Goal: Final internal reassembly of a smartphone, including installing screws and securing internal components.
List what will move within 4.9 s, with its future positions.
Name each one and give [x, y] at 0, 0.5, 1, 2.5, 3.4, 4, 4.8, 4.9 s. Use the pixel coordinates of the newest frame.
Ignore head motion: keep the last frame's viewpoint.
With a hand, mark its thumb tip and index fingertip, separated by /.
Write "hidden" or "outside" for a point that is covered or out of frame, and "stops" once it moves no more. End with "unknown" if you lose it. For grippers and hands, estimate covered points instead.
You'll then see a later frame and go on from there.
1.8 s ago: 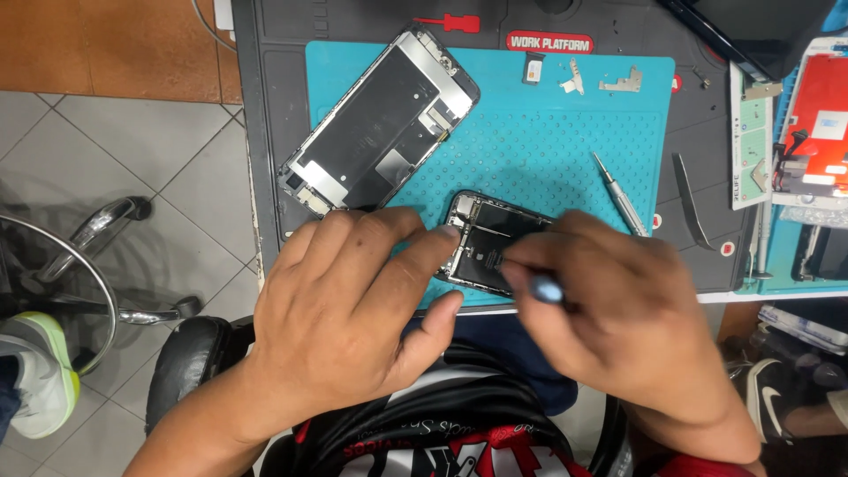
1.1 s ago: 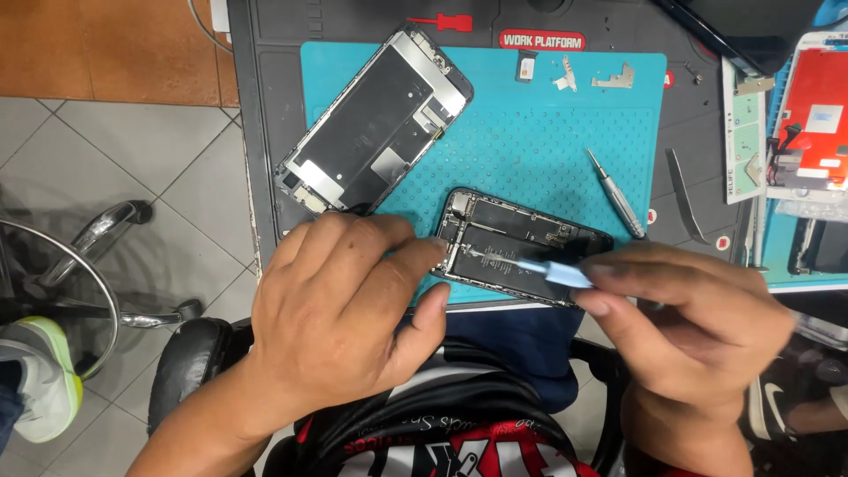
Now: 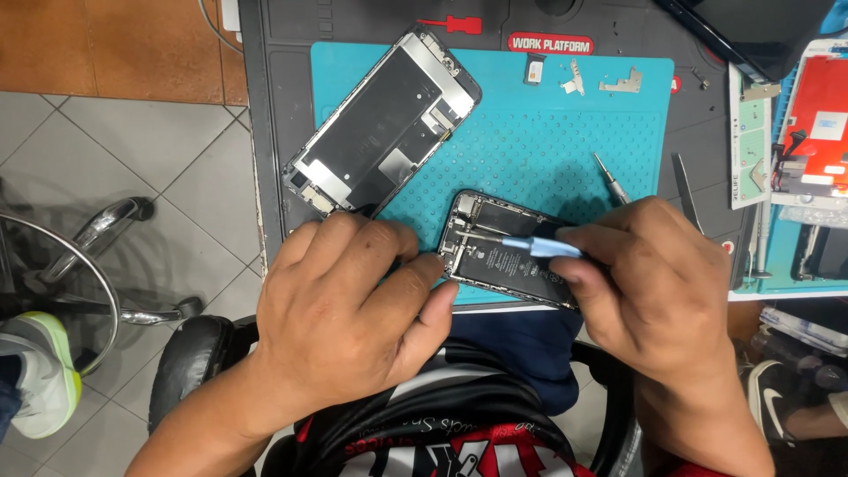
blue precision screwdriver: [546, 248] [797, 345] [771, 348] [527, 308] [498, 248] [517, 238] [514, 242] [559, 254]
left hand: [455, 283]/[432, 263] [459, 284]/[435, 262] [483, 254]/[445, 259] [492, 259]/[463, 259] [448, 250]/[429, 242] [454, 248]/[421, 260] [453, 243]/[459, 221] [452, 243]/[459, 219]
right hand: [567, 261]/[573, 241] [766, 362]/[836, 362] outside/[819, 357] [533, 280]/[517, 259] [501, 233]/[478, 225] [493, 234]/[486, 225] [509, 233]/[494, 218] [534, 239]/[525, 223]

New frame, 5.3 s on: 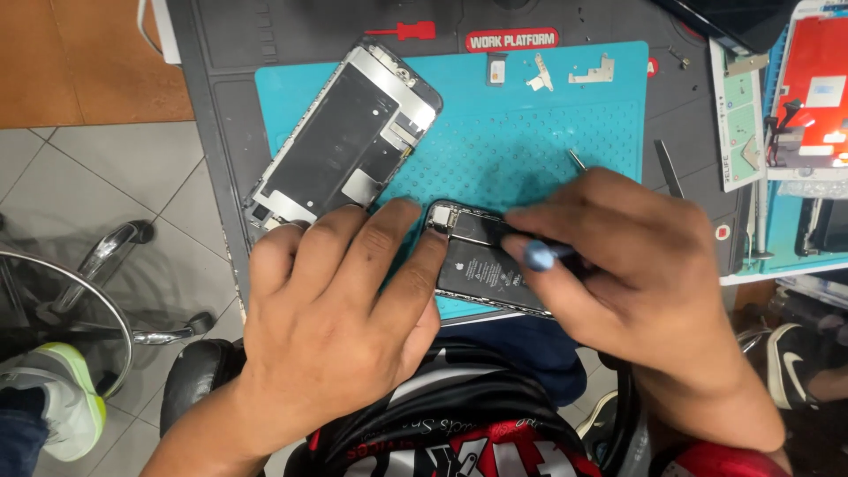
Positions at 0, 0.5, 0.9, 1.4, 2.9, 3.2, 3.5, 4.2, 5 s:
blue precision screwdriver: [546, 254] [497, 219] [483, 220] [479, 215] [466, 231] [463, 224] [462, 217] [743, 205] [701, 160]
left hand: [413, 269]/[430, 240] [419, 270]/[431, 235] [424, 270]/[431, 240] [420, 270]/[434, 239] [420, 272]/[429, 244] [423, 275]/[428, 249] [427, 273]/[429, 245] [433, 269]/[431, 253] [463, 289]/[439, 264]
right hand: [519, 250]/[512, 220] [475, 232]/[467, 208] [474, 226]/[459, 205] [473, 214]/[459, 201] [457, 230]/[454, 206] [457, 230]/[452, 205] [448, 228]/[445, 210] [724, 218]/[689, 162] [678, 163]/[699, 157]

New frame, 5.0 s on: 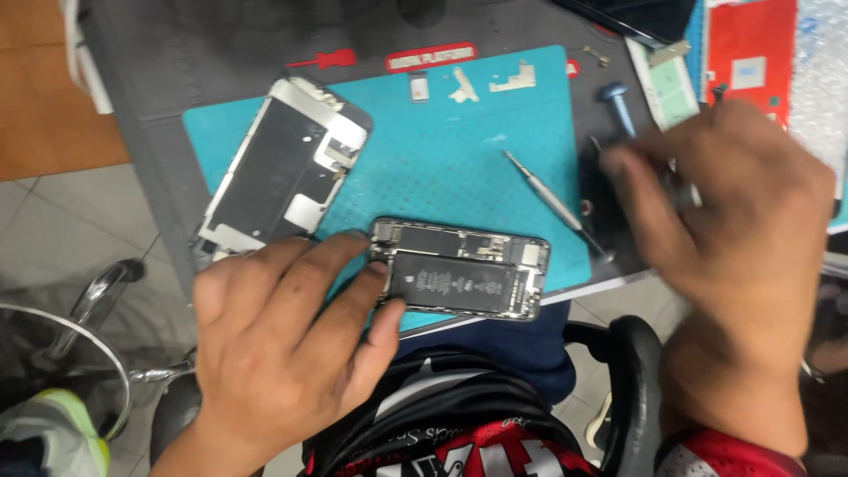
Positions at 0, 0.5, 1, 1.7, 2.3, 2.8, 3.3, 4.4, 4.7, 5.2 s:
silver and black precision screwdriver: [558, 205] [610, 246] [499, 308] [467, 304] [462, 304] [462, 300] [460, 300] [471, 299] [470, 300] [463, 298]
left hand: [402, 301]/[378, 279] [397, 301]/[366, 276] [389, 304]/[366, 267] [390, 301]/[366, 263] [393, 299]/[369, 261] stops
right hand: [606, 157]/[625, 149] [629, 274]/[606, 274] [477, 314]/[452, 275] [421, 297]/[440, 286] [420, 298]/[436, 284] [419, 295]/[430, 284] [419, 293]/[430, 283] [424, 291]/[439, 283] [425, 291]/[438, 284] [420, 291]/[431, 280]

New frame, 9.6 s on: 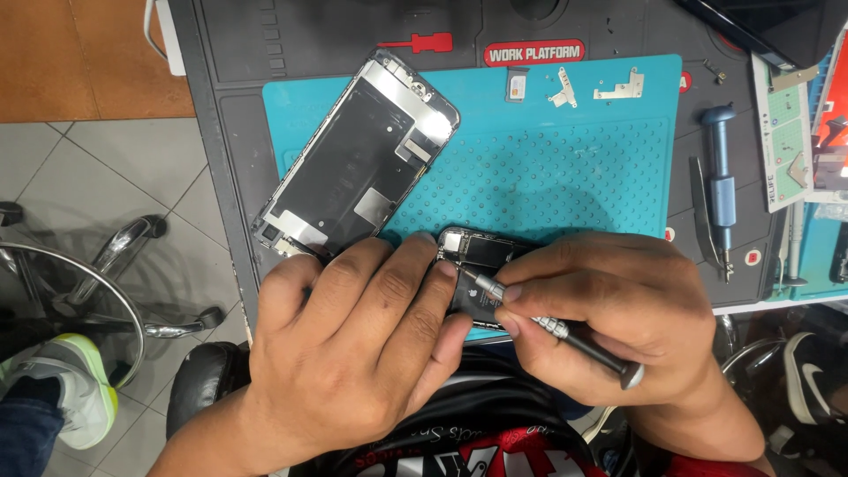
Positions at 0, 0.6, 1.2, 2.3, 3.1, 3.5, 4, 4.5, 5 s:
silver and black precision screwdriver: [553, 326] [546, 327] [558, 327] [557, 327] [568, 334] [612, 348] [638, 324] [666, 232] [655, 230]
left hand: [465, 322]/[442, 268] [465, 321]/[443, 267] [468, 323]/[445, 268] [466, 326]/[443, 269] [481, 320]/[456, 272] [479, 320]/[456, 275] [479, 320]/[456, 285] [479, 320]/[461, 287] [482, 320]/[463, 289]
right hand: [500, 312]/[510, 305] [497, 317]/[505, 308] [506, 315]/[516, 305] [508, 308]/[522, 305] [519, 321]/[532, 311] [554, 330]/[578, 321] [599, 333]/[628, 309] [660, 244]/[670, 252] [656, 243]/[668, 232]

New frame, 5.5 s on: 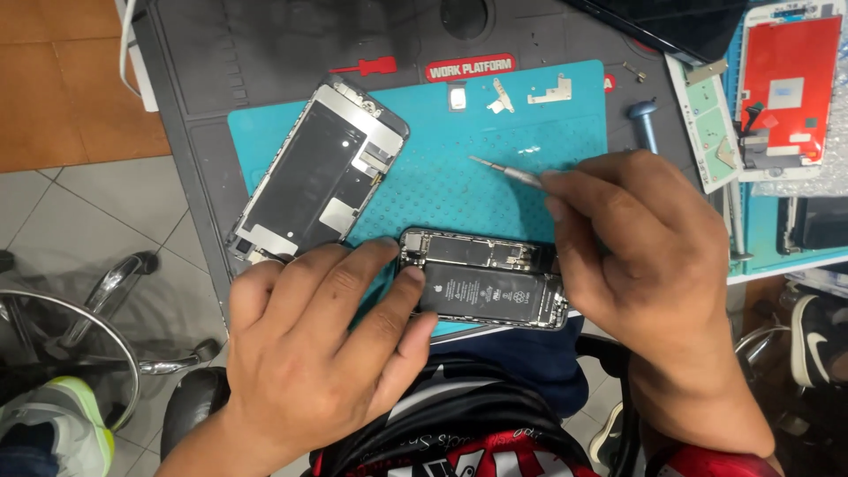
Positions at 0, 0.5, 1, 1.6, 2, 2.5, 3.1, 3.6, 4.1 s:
silver and black precision screwdriver: [546, 184] [541, 173] [487, 210] [550, 223] [488, 177] [479, 182] [508, 252] [499, 264] [498, 270]
left hand: [436, 313]/[410, 279] [420, 310]/[397, 283] [375, 289]/[364, 290] [378, 282]/[365, 283] [378, 285]/[366, 288] [377, 283]/[364, 283] stops
right hand: [562, 193]/[551, 177] [553, 187]/[546, 172] [507, 215]/[493, 210] [534, 235]/[567, 221] [473, 193]/[512, 149] [466, 202]/[508, 161] [498, 280]/[542, 220] [498, 289]/[534, 235] [502, 294]/[535, 245]

